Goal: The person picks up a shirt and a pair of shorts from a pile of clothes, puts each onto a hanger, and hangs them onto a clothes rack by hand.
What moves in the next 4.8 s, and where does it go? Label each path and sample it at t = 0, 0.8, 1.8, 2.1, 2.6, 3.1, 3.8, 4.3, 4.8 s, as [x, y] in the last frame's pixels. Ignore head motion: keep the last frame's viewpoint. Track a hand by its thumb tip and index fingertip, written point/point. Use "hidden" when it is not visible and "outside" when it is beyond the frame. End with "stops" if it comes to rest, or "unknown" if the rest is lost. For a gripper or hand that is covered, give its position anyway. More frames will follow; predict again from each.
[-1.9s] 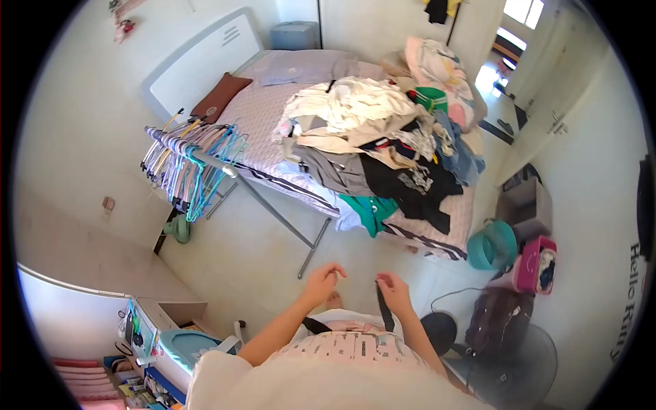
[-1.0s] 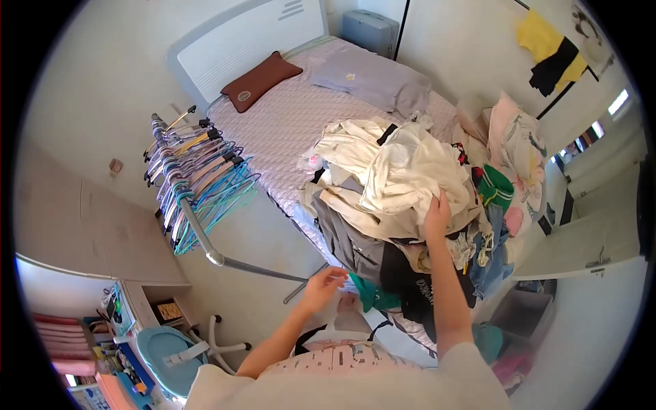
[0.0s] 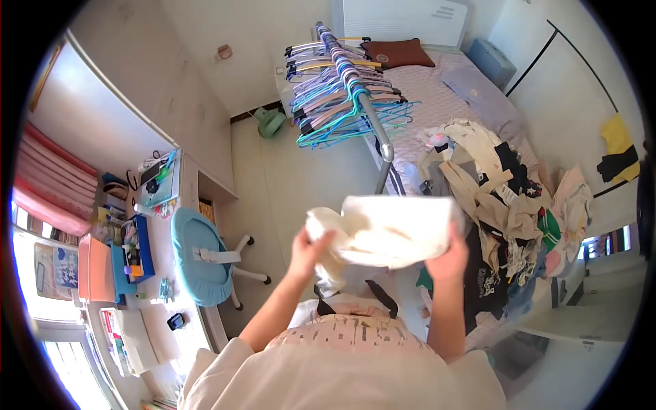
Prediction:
white zip-up shirt: [381, 232] [311, 239] [313, 232] [334, 235] [351, 316] [366, 343] [352, 400] outside outside
metal clothes rack with hangers: [355, 90] [355, 90] [351, 83] [345, 104] [351, 163] stops
left hand: [332, 231]/[328, 225] [241, 196]/[227, 180] [329, 225]/[344, 198] [353, 226]/[345, 192] [371, 279]/[374, 252] [371, 293]/[368, 271] [349, 338]/[346, 323] [309, 368]/[337, 339] [343, 368]/[357, 352]
right hand: [453, 224]/[436, 206] [452, 203]/[455, 199] [368, 143]/[374, 149] [365, 188]/[366, 195] [384, 270]/[386, 269] [380, 259]/[384, 257] [383, 341]/[380, 338] [380, 353]/[382, 331] [446, 330]/[402, 337]

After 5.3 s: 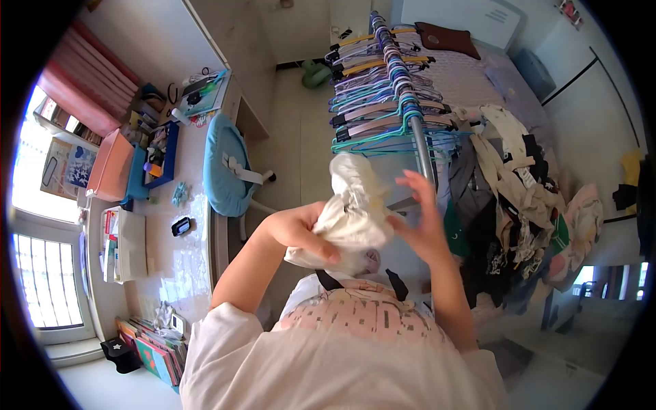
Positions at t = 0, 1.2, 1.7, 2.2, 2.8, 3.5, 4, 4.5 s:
white zip-up shirt: [348, 217] [342, 190] [321, 188] [316, 188] [290, 198] [310, 203] [319, 195] [339, 187]
green hanger: [384, 140] [384, 140] [384, 140] [384, 140] [391, 142] [386, 181] [413, 244] [451, 248]
left hand: [331, 262]/[364, 225] [216, 179]/[225, 171] [218, 177]/[217, 186] [318, 208]/[314, 183] [270, 205]/[272, 193] [296, 203]/[298, 194] [308, 191]/[309, 183] [337, 155]/[342, 161]
right hand: [394, 208]/[402, 178] [453, 172]/[459, 164] [427, 166]/[424, 161] [334, 194]/[333, 179] [373, 136]/[376, 141] [389, 170]/[389, 165] [408, 249]/[405, 228] [472, 290]/[464, 293]

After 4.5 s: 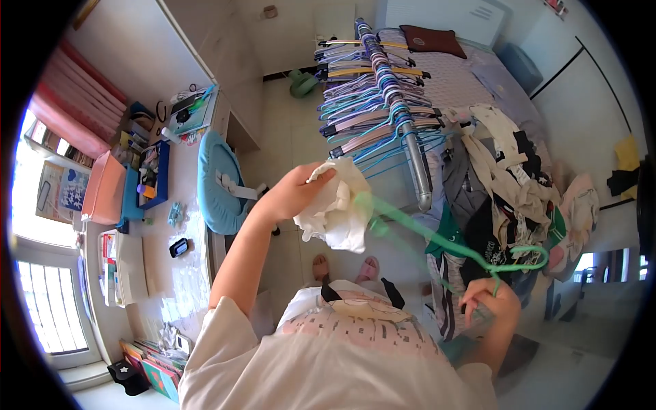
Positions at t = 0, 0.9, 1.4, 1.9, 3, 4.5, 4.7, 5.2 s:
white zip-up shirt: [336, 205] [356, 195] [342, 187] [294, 199] [308, 186] [272, 175] [313, 154] [346, 175]
green hanger: [451, 256] [416, 239] [406, 144] [372, 135] [273, 115] [280, 60] [385, 54] [400, 148]
left hand: [332, 174]/[338, 178] [352, 292]/[391, 245] [344, 118]/[343, 109] [268, 131]/[290, 115] [224, 143]/[220, 121] [349, 179]/[282, 125] [321, 174]/[304, 147] [394, 259]/[357, 200]
right hand: [474, 296]/[466, 300] [402, 260]/[395, 267] [467, 218]/[465, 203] [338, 202]/[336, 196] [365, 176]/[420, 146] [403, 148]/[395, 103] [455, 167]/[453, 120] [432, 229]/[432, 209]

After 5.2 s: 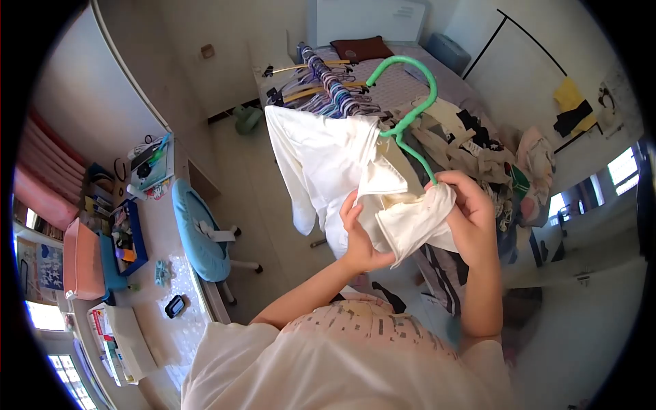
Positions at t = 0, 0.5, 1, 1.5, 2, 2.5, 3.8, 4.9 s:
white zip-up shirt: [348, 179] [345, 182] [388, 169] [363, 171] [364, 182] [370, 196] [370, 189] [382, 189]
green hanger: [400, 141] [384, 153] [452, 97] [405, 139] hidden hidden hidden hidden
left hand: [401, 243]/[359, 200] [351, 209]/[345, 197] [359, 210]/[353, 204] [352, 258]/[343, 256] [356, 248]/[361, 254] [347, 262]/[354, 247] [356, 257]/[357, 255] [382, 254]/[387, 250]
right hand: [438, 196]/[433, 182] [411, 203]/[407, 192] [468, 115]/[468, 113] [410, 149]/[410, 146] [369, 275]/[361, 275] [372, 263]/[364, 255] [378, 274]/[369, 268] [424, 251]/[413, 234]

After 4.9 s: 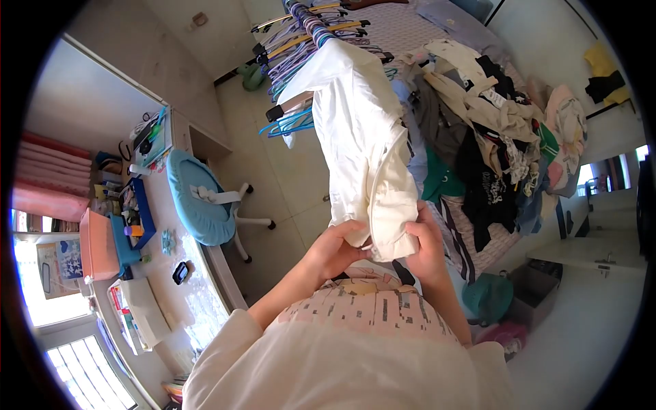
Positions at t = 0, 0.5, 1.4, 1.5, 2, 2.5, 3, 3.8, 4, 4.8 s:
left hand: [362, 223]/[372, 216] [383, 234]/[380, 212] [364, 213]/[361, 197] [357, 207]/[361, 192] [368, 212]/[370, 189] [369, 215]/[361, 191] [365, 233]/[361, 207] [362, 244]/[361, 226] [359, 235]/[361, 217] [367, 249]/[363, 213]
right hand: [411, 224]/[399, 201] [420, 217]/[423, 206] [386, 221]/[381, 212] [387, 221]/[383, 211] [380, 231]/[383, 208] [380, 236]/[382, 218] [380, 238]/[382, 227] [380, 236]/[385, 229] [369, 258]/[380, 233] [381, 265]/[387, 259]

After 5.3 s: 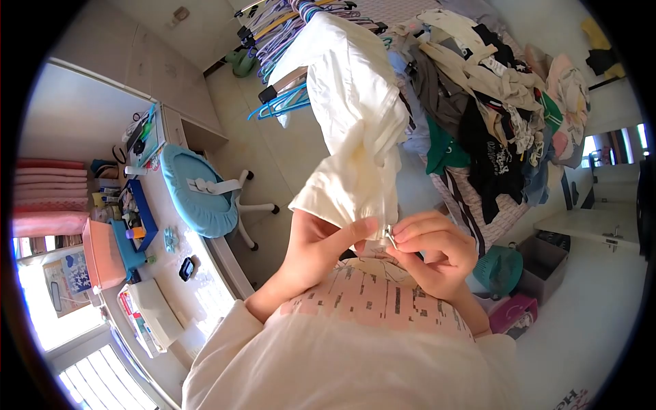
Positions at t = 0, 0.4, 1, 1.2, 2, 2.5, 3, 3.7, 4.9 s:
white zip-up shirt: [354, 118] [356, 111] [363, 107] [363, 108] [358, 111] [359, 112] [355, 118] [349, 123] [356, 97]
left hand: [371, 220]/[362, 178] [379, 204]/[366, 161] [395, 200]/[389, 177] [396, 201]/[386, 178] [388, 199]/[378, 175] [395, 203]/[381, 173] [384, 227]/[378, 215] [361, 247]/[365, 235] [273, 198]/[251, 159]
right hand: [394, 246]/[404, 245] [396, 231]/[404, 231] [408, 227]/[420, 226] [407, 229]/[410, 226] [406, 243]/[410, 250] [405, 241]/[405, 249] [402, 242]/[403, 245] [375, 239]/[380, 232] [382, 128]/[388, 125]

